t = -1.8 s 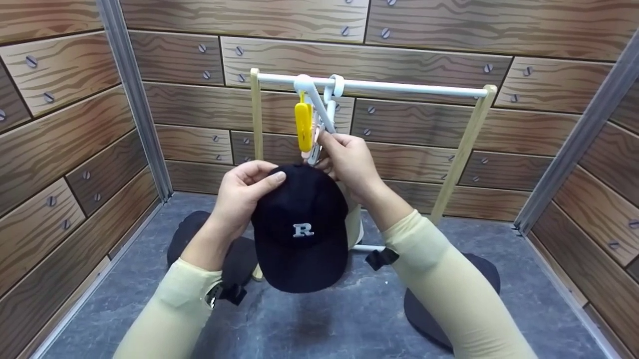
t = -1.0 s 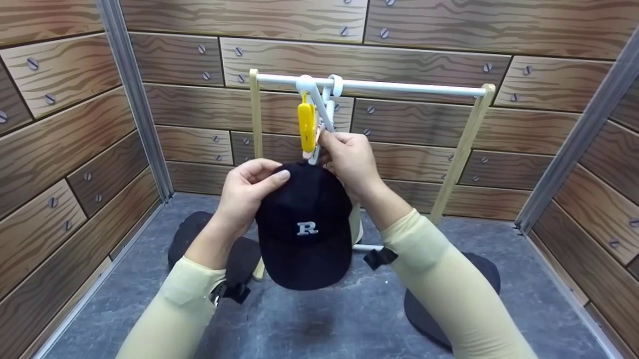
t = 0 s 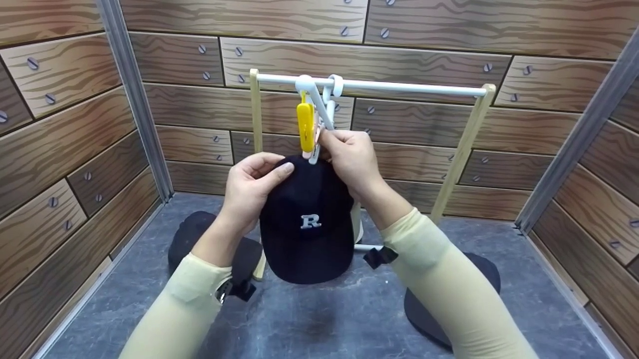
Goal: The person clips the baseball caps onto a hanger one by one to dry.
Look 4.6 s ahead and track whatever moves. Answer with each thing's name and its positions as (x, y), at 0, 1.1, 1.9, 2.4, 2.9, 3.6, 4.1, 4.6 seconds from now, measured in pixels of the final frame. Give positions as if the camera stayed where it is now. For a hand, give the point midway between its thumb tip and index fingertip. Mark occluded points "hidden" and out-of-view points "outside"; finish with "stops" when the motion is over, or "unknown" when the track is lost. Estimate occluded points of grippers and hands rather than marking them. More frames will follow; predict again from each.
black cap with R logo: (308, 219) (310, 217) (319, 215) (325, 217) (330, 216) (326, 212) (323, 213) (320, 211)
white hanger with colored clips: (321, 112) (324, 110) (329, 116) (336, 118) (339, 121) (340, 126) (336, 126) (329, 125)
left hand: (303, 171) (306, 171) (311, 176) (317, 183) (318, 191) (310, 198) (304, 208) (295, 215)
right hand: (326, 148) (326, 147) (332, 150) (344, 155) (352, 165) (357, 182) (361, 197) (358, 212)

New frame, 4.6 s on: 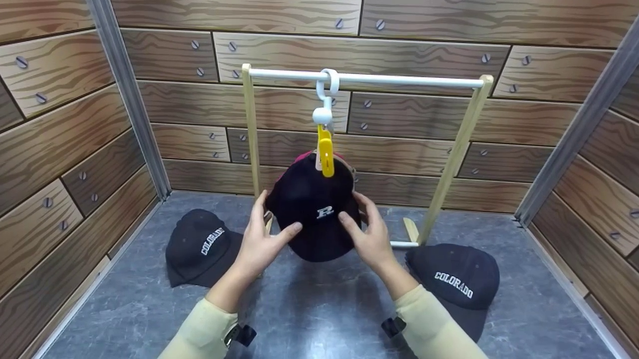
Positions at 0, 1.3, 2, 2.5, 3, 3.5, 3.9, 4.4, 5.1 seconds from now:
black cap with R logo: (315, 207) (309, 206) (298, 196) stops
white hanger with colored clips: (324, 120) (316, 125) (309, 122) stops
left hand: (292, 211) (284, 231) (276, 234) (263, 233) (246, 230) (226, 223) (206, 221) (200, 223) (199, 225)
right hand: (356, 207) (341, 238) (324, 256) (310, 260) (295, 266) (278, 267) (264, 262) (254, 259) (249, 258)

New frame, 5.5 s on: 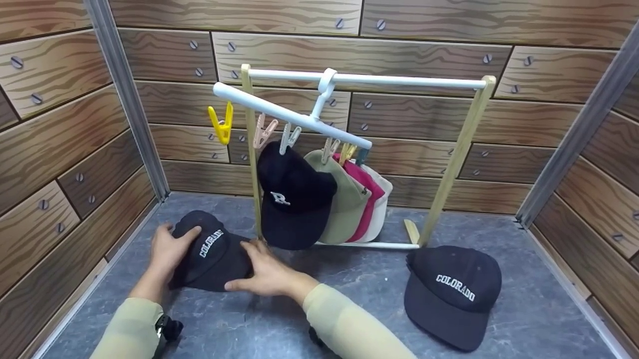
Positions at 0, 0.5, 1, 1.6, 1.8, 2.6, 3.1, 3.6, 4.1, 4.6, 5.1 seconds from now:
dark gray Colorado cap: (211, 252) (211, 253) (212, 256) (215, 257) (218, 266) (228, 285) (233, 294) (233, 301) (235, 303) stops
left hand: (198, 230) (201, 233) (203, 234) (215, 228) (223, 231) (240, 244) (248, 250) (249, 252) (250, 251) (245, 258) (239, 259)
right hand: (247, 264) (247, 266) (247, 270) (250, 269) (252, 267) (257, 260) (259, 256) (259, 252) (262, 261) (268, 258) (265, 257)

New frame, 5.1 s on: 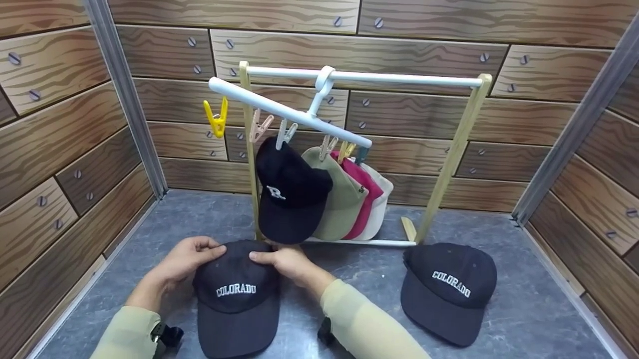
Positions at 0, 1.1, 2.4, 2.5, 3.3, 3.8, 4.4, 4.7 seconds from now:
dark gray Colorado cap: (237, 296) (219, 298) (238, 280) (241, 277) (258, 265) (263, 255) (266, 244) (267, 239)
left hand: (237, 256) (225, 249) (230, 227) (232, 225) (245, 212) (250, 205) (255, 196) (256, 194)
right hand: (264, 254) (249, 262) (256, 240) (259, 236) (275, 222) (281, 214) (283, 201) (282, 196)

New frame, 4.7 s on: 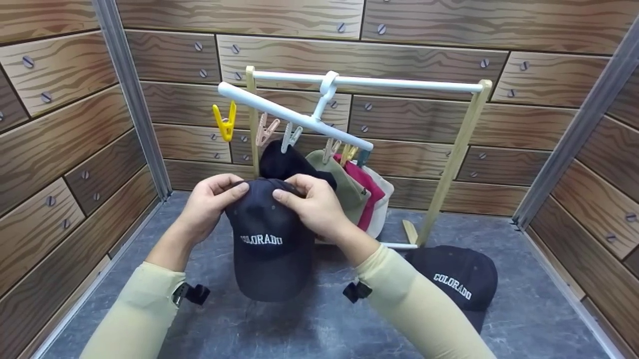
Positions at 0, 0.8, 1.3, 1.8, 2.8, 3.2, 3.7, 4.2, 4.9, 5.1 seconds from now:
dark gray Colorado cap: (271, 239) (270, 227) (270, 221) (272, 220) (267, 226) (268, 227) (268, 228) (272, 232) (292, 236) (297, 240)
white hanger with colored clips: (310, 123) (310, 123) (310, 123) (310, 123) (310, 123) (309, 121) (310, 122) (313, 124) (322, 124) (325, 124)
left hand: (261, 195) (260, 182) (257, 175) (259, 174) (256, 181) (257, 181) (256, 183) (260, 186) (278, 190) (285, 192)
right hand: (286, 197) (285, 185) (284, 179) (284, 169) (271, 137) (268, 134) (273, 133) (283, 139) (315, 148) (324, 151)

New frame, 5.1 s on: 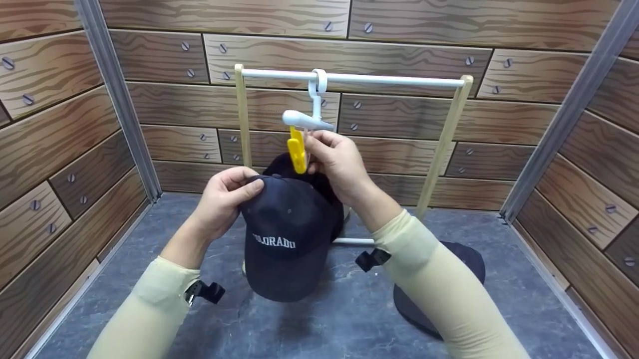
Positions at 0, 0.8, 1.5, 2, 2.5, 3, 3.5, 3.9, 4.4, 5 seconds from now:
dark gray Colorado cap: (287, 237) (310, 232) (312, 223) (312, 218) (311, 219) (313, 216) stops
white hanger with colored clips: (313, 123) (322, 124) (324, 124) (323, 124) (323, 125) (323, 126) (323, 126) (323, 127) (323, 130) (320, 132)
left hand: (274, 191) (304, 190) (316, 190) (318, 188) (319, 186) (317, 180) (318, 176) (317, 178) (316, 180) (307, 187)
right hand: (312, 149) (324, 150) (328, 146) (330, 145) (330, 144) (330, 146) (330, 150) (330, 151) (340, 160) (345, 176)

